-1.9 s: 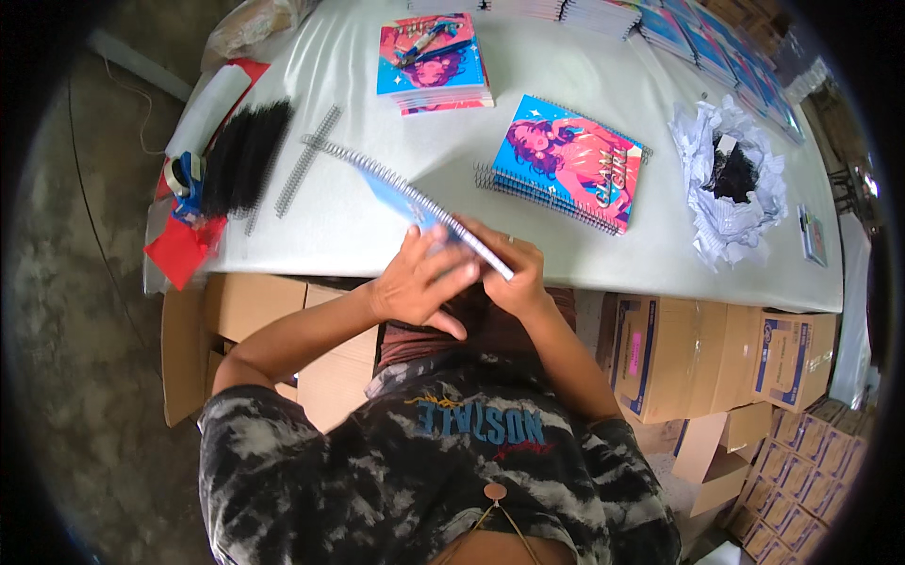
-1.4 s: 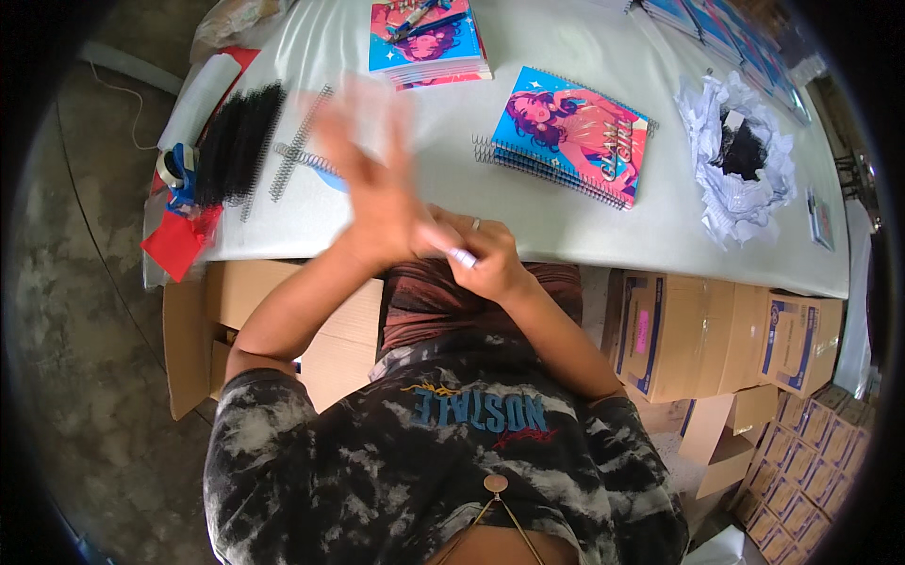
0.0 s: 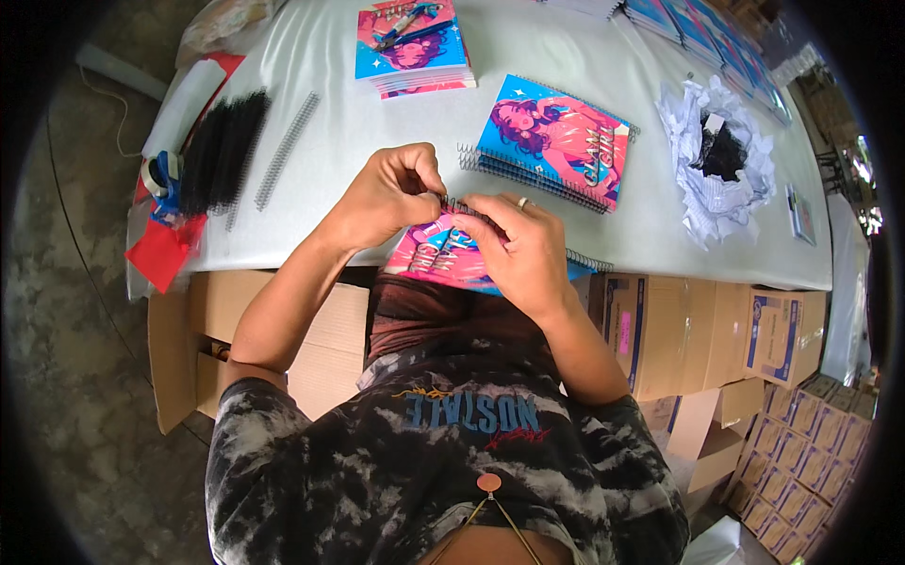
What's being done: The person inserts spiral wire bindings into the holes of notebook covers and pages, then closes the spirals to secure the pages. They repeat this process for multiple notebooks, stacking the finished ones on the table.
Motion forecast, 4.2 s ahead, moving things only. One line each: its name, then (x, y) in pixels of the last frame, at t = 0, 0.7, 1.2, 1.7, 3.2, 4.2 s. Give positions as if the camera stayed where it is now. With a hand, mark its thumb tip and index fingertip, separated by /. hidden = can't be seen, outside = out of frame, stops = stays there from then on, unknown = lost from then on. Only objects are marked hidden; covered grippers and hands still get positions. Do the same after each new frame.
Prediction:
pink and blue notebook: (470, 254) (589, 124) (559, 132) stops
pink and blue notebook: (409, 38) (409, 38) (412, 34) (474, 87) (466, 184) (459, 196)
black spiral coil: (488, 219) (571, 89) (577, 92) hidden hidden hidden
black spiral coil: (284, 150) (284, 150) (284, 150) hidden (346, 142) (368, 144)
left hand: (439, 203)/(437, 193) (499, 119)/(492, 125) (434, 73)/(431, 54) (339, 61)/(353, 52) (358, 122)/(362, 162) (368, 149)/(372, 127)
right hand: (460, 221)/(472, 207) (616, 165)/(618, 161) (620, 170)/(637, 170) (577, 147)/(597, 116) (517, 197)/(509, 174) (508, 214)/(495, 190)

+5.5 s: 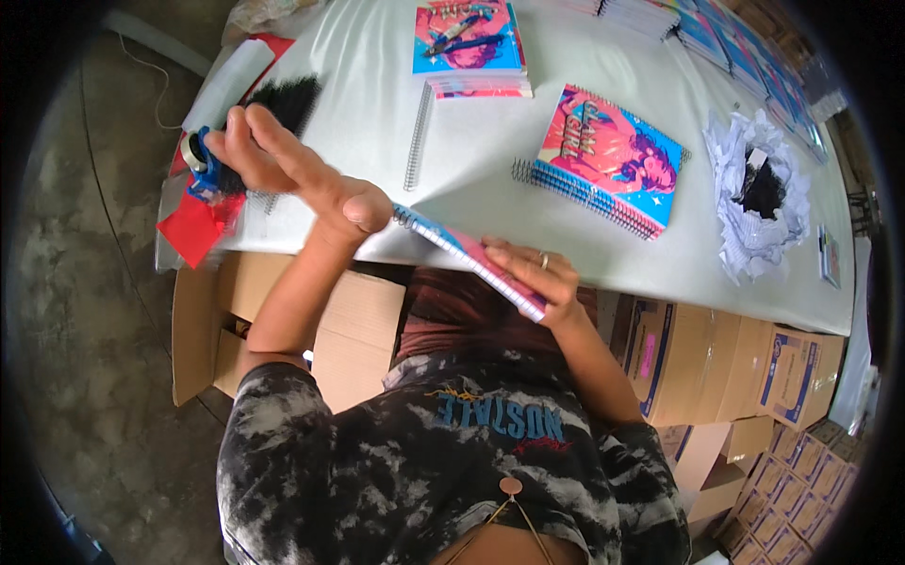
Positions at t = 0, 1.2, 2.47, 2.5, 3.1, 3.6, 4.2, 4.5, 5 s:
pink and blue notebook: (471, 258) (460, 251) (503, 269) (502, 264) (633, 91) (608, 152) (628, 160) stops
pink and blue notebook: (465, 37) (465, 37) (465, 37) (465, 37) (465, 37) (465, 37) (465, 37) (480, 26) (586, 189)
black spiral coil: (396, 213) hidden (533, 207) (534, 206) (612, 174) (589, 196) (605, 199) (605, 199) hidden
left hand: (460, 294)/(439, 219) (503, 305)/(490, 201) (490, 202)/(498, 192) (493, 205)/(502, 193) (542, 106)/(503, 62) (538, 139)/(534, 123) (521, 86)/(510, 56) (476, 54)/(481, 46) (462, 154)/(463, 130)
right hand: (499, 272)/(496, 244) (490, 262)/(485, 232) (519, 216)/(523, 203) (520, 217)/(527, 203) (700, 183)/(729, 172) (649, 197)/(668, 189) (672, 210)/(690, 205) (677, 212)/(706, 215) (632, 223)/(646, 187)

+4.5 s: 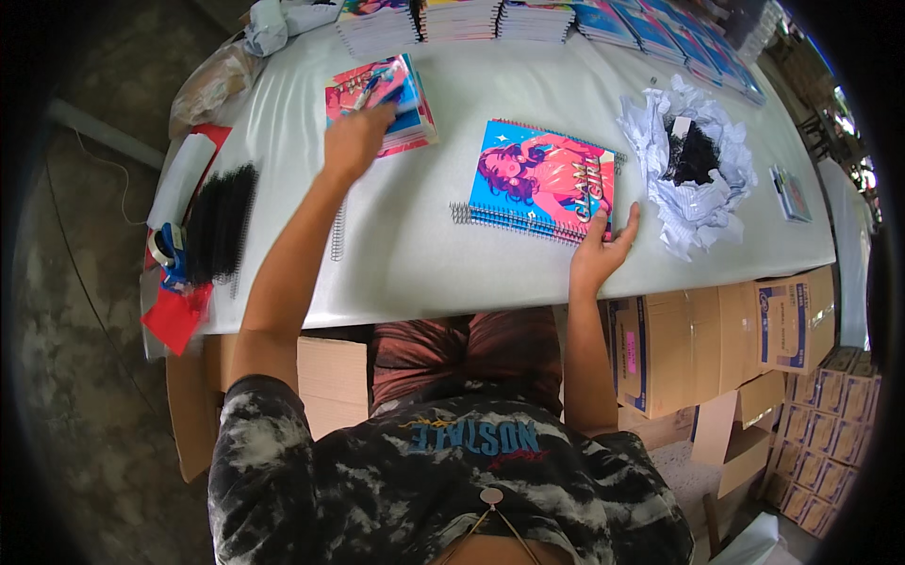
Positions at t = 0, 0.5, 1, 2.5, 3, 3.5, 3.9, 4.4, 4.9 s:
pink and blue notebook: (371, 92) (452, 236) (442, 250) (438, 258) (431, 268) (419, 275) (414, 284) (396, 301) (404, 299)
black spiral coil: (338, 226) (338, 226) (343, 206) (342, 217) (350, 226) (347, 230) (341, 233) (295, 255) (320, 247)
left hand: (379, 115)/(384, 106) (360, 225)/(359, 203) (339, 190)/(331, 180) (350, 232)/(349, 205) (344, 239)/(341, 215) (338, 239)/(337, 216) (382, 278)/(333, 204) (382, 327)/(324, 258) (388, 339)/(342, 263)
right hand: (604, 212)/(637, 205) (534, 243)/(543, 203) (499, 260)/(493, 234) (490, 265)/(484, 245) (480, 277)/(464, 254) (474, 278)/(457, 259) (460, 286)/(447, 266) (435, 311)/(426, 288) (433, 308)/(424, 285)

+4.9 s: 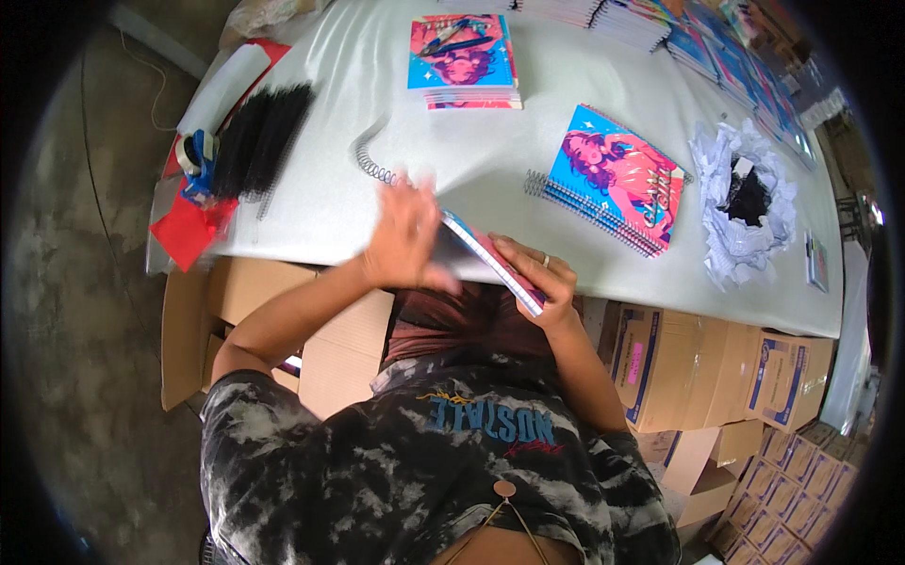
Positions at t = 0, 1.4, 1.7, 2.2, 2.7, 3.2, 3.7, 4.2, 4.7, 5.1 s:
pink and blue notebook: (481, 254) (453, 243) (458, 240) (453, 198) (518, 269) (561, 252) (629, 174) stops
pink and blue notebook: (460, 52) (460, 52) (460, 52) (460, 52) (460, 52) (460, 52) (460, 52) (460, 52) (484, 13) (489, 217)
black spiral coil: (389, 178) (425, 217) (408, 186) (450, 183) (553, 218) (579, 228) (649, 140) (642, 139) (654, 139) hidden
left hand: (441, 292)/(421, 199) (485, 305)/(484, 247) (489, 327)/(492, 248) (507, 328)/(511, 246) (502, 202)/(510, 190) (536, 207)/(542, 196) (576, 146)/(565, 135) (536, 119)/(523, 102) (447, 10)/(448, 1) (436, 216)/(437, 184)
right hand: (498, 272)/(499, 245) (482, 266)/(478, 229) (485, 263)/(476, 224) (486, 249)/(489, 211) (541, 224)/(544, 211) (577, 230)/(599, 219) (682, 223)/(679, 209) (664, 219)/(676, 214) (677, 229)/(702, 226) (537, 241)/(541, 227)

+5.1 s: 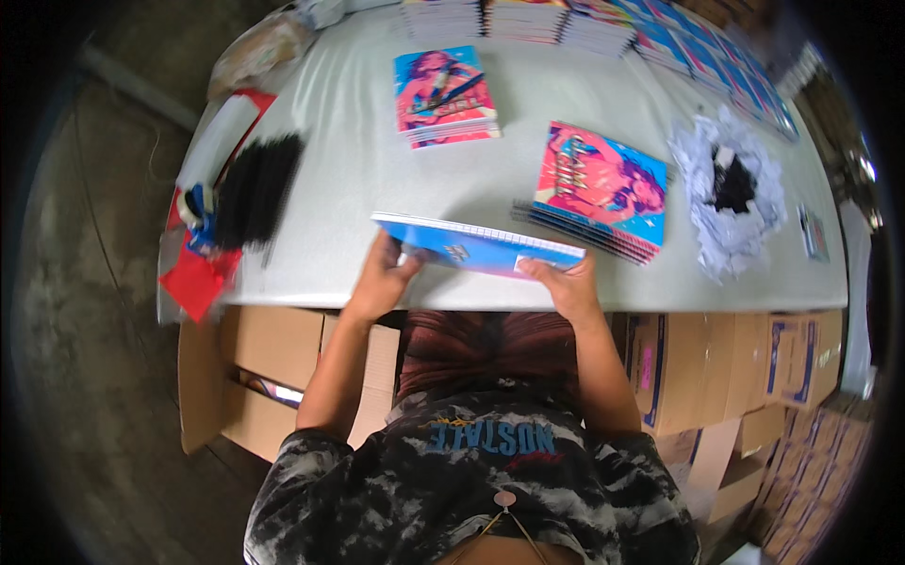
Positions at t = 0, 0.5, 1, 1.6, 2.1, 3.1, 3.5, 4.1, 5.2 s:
pink and blue notebook: (478, 247) (476, 254) (476, 254) (493, 237) (497, 231) (494, 239) (489, 246) (489, 251) (473, 284)
black spiral coil: hidden hidden hidden (268, 160) (395, 209) (372, 201) (400, 202) (410, 202) (363, 215)
bunch of black spiral coils: (258, 189) (254, 191) (288, 187) (297, 184) stops
left hand: (427, 253)/(425, 222) (288, 178)/(275, 171) (311, 166)/(300, 168) (281, 156)/(272, 158) (389, 194)/(392, 216) (401, 197)/(405, 176) (400, 212)/(402, 182) (413, 203)/(419, 173) (408, 298)/(335, 231)
right hand: (525, 265)/(527, 251) (522, 271)/(514, 251) (526, 267)/(520, 241) (540, 256)/(540, 230) (542, 250)/(542, 223) (539, 257)/(535, 234) (534, 262)/(524, 240) (535, 269)/(521, 244) (498, 306)/(495, 276)

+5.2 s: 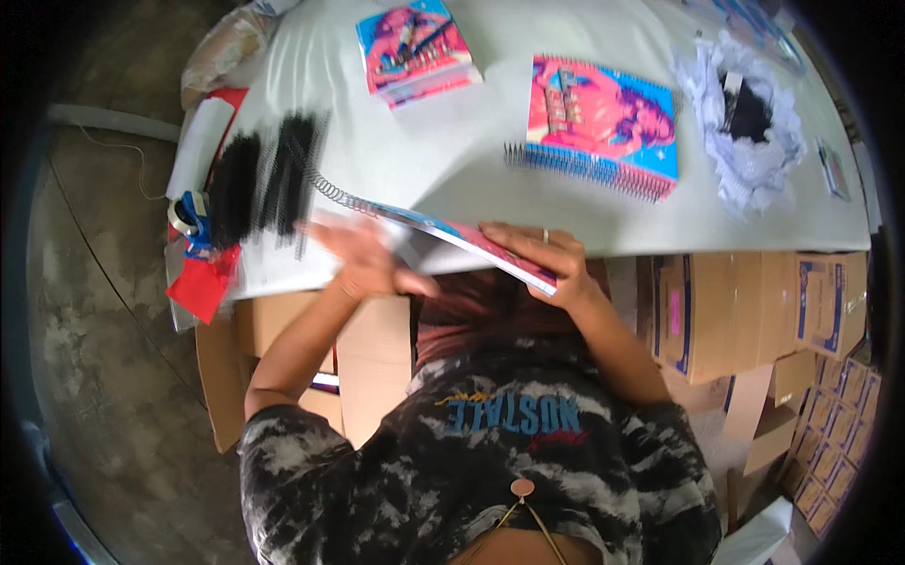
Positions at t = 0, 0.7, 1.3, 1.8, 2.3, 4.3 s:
pink and blue notebook: (467, 243) (447, 252) (443, 249) (442, 218) (468, 210) (606, 117)
black spiral coil: (332, 191) (350, 219) (374, 222) (409, 193) (459, 174) (598, 165)
left hand: (399, 268)/(302, 214) (444, 301)/(396, 214) (481, 310)/(435, 225) (486, 314)/(467, 223) (521, 311)/(463, 195) (530, 105)/(511, 121)
right hand: (498, 264)/(489, 232) (484, 277)/(471, 247) (476, 268)/(464, 234) (471, 251)/(458, 214) (447, 295)/(461, 180) (655, 159)/(672, 152)

